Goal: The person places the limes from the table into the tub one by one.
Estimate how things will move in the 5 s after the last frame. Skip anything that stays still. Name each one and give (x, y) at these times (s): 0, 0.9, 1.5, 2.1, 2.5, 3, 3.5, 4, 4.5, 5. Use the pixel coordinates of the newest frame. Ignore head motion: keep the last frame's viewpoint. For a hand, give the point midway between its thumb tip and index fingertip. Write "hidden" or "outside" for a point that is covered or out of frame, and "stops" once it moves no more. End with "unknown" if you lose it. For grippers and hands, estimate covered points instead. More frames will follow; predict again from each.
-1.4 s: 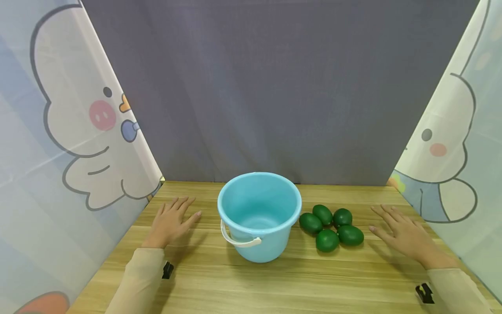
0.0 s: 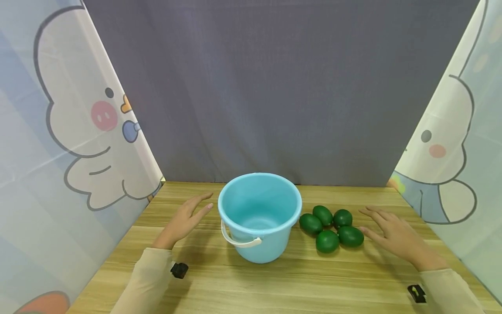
left hand: (208, 202) (216, 199) (218, 197) (219, 197) stops
right hand: (365, 224) (360, 226) (356, 229) (349, 237) (349, 241) (349, 243) (349, 243) (349, 242) (349, 239) (349, 235)

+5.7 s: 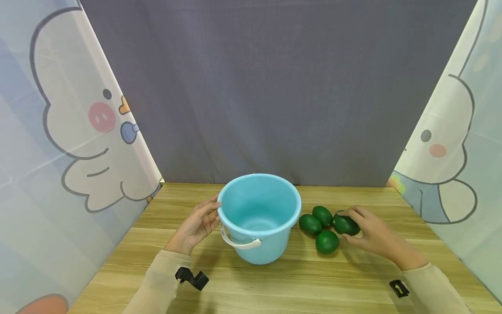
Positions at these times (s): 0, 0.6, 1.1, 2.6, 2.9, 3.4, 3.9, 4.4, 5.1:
green lime: (346, 225) (342, 220) (339, 216) (326, 203) (323, 201) (318, 198) (313, 195) (307, 193) (298, 192)
right hand: (345, 229) (340, 223) (338, 219) (324, 207) (321, 205) (315, 202) (311, 200) (305, 198) (296, 197)

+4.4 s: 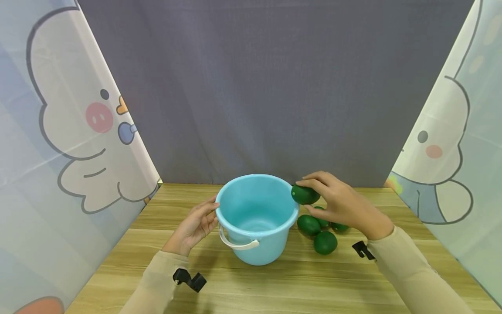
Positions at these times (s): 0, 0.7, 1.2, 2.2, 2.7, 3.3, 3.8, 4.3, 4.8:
green lime: (305, 194) (296, 191) (292, 192) (281, 195) (281, 196) (259, 228) stops
right hand: (303, 199) (294, 198) (289, 197) (278, 201) (276, 203) (292, 203) (302, 203) (310, 210) (314, 216)

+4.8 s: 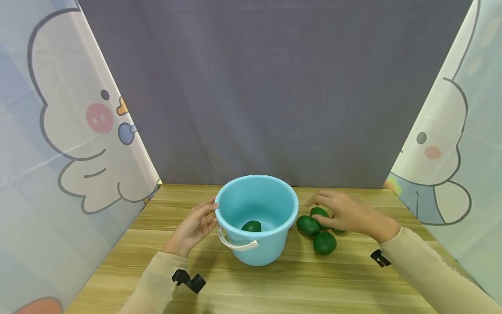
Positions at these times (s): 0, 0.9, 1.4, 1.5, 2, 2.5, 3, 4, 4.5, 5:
green lime: (325, 243) (325, 243) (325, 243) (325, 243) (325, 243) (324, 243) (325, 246) (327, 243) (329, 237) (329, 232)
right hand: (313, 216) (317, 234) (322, 240) (323, 241) (324, 248) (323, 251) (323, 255) (324, 251) (326, 243) (327, 238)

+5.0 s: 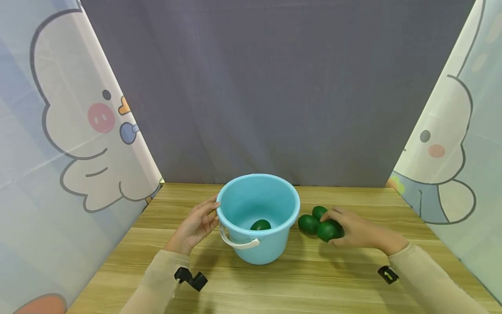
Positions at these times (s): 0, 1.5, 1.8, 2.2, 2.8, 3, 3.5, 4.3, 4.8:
green lime: (330, 231) (326, 212) (326, 209) (325, 203) (321, 197) (320, 196) (315, 194) (301, 191) (296, 191)
right hand: (329, 237) (325, 217) (325, 215) (323, 209) (320, 203) (318, 202) (313, 199) (299, 197) (293, 197)

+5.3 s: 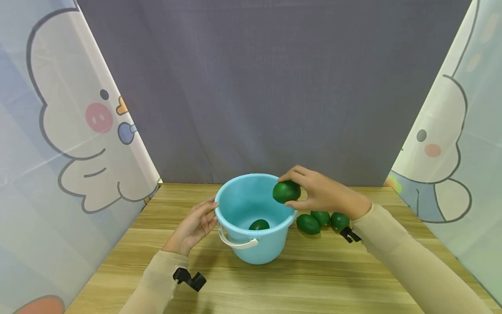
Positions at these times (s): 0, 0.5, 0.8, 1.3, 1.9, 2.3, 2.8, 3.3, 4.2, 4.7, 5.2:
green lime: (287, 192) (283, 192) (282, 194) (263, 228) hidden hidden hidden hidden hidden hidden hidden
right hand: (284, 197) (279, 197) (278, 198) (283, 196) (296, 195) (301, 195) (308, 196) (311, 201) (311, 211) (312, 217) (311, 222)

